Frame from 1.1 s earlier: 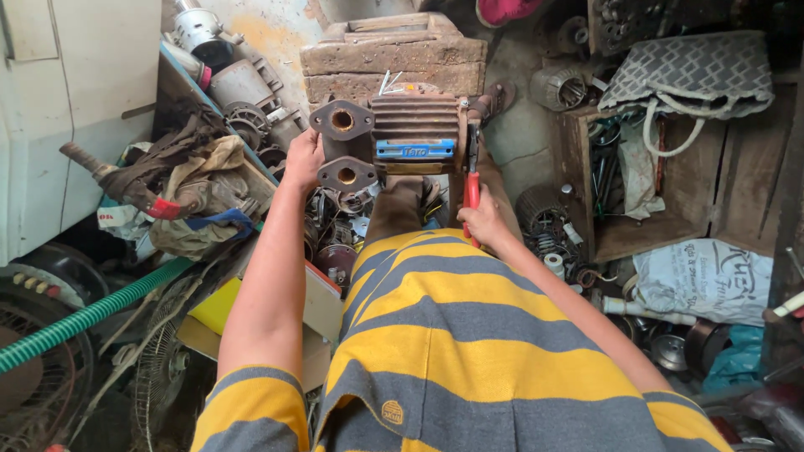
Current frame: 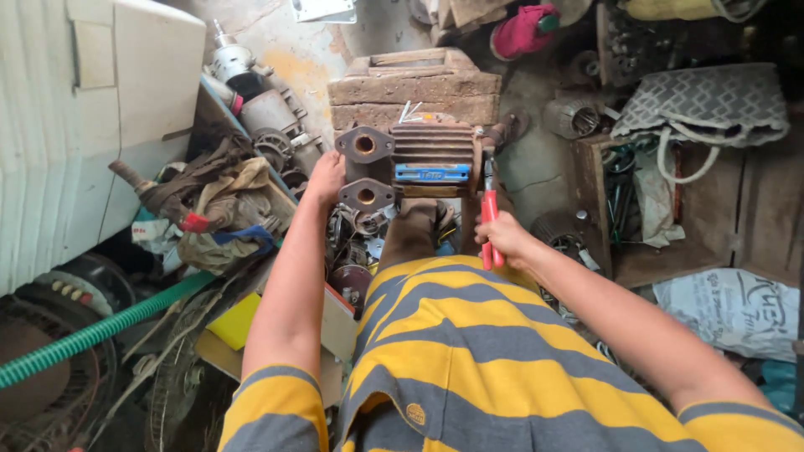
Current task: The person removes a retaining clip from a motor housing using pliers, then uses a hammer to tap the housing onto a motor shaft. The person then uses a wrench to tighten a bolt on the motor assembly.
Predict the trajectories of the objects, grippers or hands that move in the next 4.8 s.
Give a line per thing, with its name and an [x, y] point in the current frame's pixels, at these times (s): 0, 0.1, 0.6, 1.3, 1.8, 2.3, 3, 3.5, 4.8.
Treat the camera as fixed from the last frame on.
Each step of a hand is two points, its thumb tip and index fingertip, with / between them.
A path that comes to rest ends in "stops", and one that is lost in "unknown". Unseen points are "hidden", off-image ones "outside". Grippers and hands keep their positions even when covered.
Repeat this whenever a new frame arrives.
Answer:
red-handled pliers: [489, 213] [488, 211] [494, 210] outside hidden hidden hidden outside outside
small dark metal ring: [487, 153] [487, 153] [487, 153] [487, 153] [487, 153] [490, 145] [493, 144] [511, 145] [758, 384]
left hand: [363, 139]/[370, 147] [363, 136]/[369, 145] [365, 143]/[366, 148] [359, 141]/[360, 138] [367, 125]/[367, 120] [356, 126]/[354, 119] [356, 132]/[361, 122] [357, 122]/[353, 125] [422, 169]/[417, 116]
right hand: [466, 231]/[471, 214] [469, 225]/[479, 200] [474, 227]/[471, 217] [743, 133]/[778, 126] [686, 58]/[692, 48] [473, 126]/[473, 108] [478, 125]/[473, 120] [493, 131]/[501, 123] [772, 363]/[769, 363]

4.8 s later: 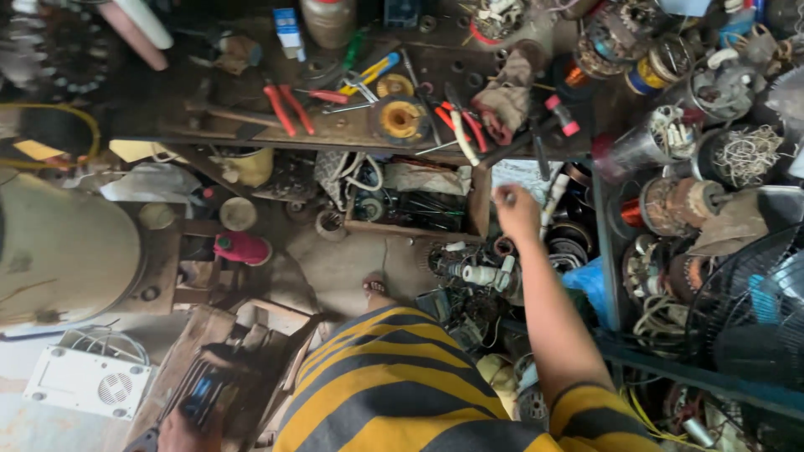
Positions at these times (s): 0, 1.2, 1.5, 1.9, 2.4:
small dark metal ring: [509, 198] [537, 105] hidden hidden hidden
left hand: [226, 399]/[183, 386] [234, 369]/[164, 396] [237, 373]/[175, 395] [210, 368]/[205, 385] [222, 381]/[217, 404]
right hand: [490, 186]/[497, 183] [522, 120]/[538, 102] [444, 179]/[444, 155] [432, 225]/[425, 202] [416, 281]/[412, 266]

